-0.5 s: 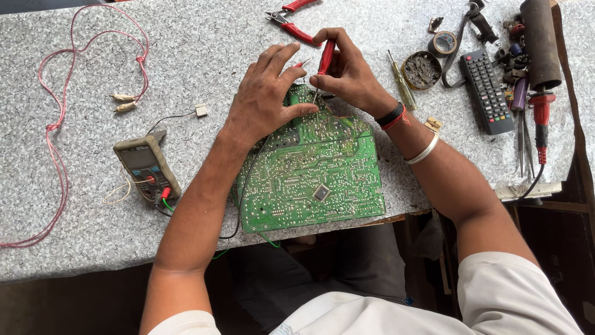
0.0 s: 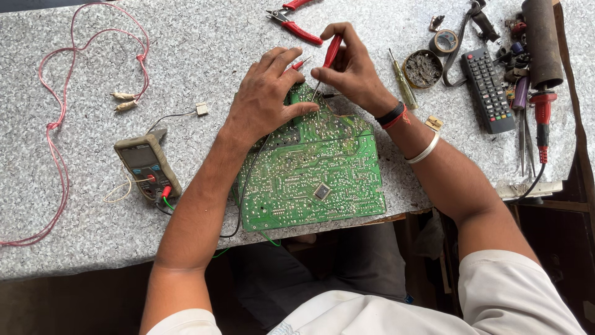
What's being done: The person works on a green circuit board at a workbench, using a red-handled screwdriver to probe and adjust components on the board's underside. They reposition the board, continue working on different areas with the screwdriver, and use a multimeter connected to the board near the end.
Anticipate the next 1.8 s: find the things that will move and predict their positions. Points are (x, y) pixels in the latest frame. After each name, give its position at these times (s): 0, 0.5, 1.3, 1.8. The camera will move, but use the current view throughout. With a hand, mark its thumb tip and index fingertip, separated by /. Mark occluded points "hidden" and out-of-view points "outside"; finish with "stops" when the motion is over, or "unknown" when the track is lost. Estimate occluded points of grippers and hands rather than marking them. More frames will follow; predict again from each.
right hand: (313, 73)/(324, 37) (308, 82)/(314, 47) stops

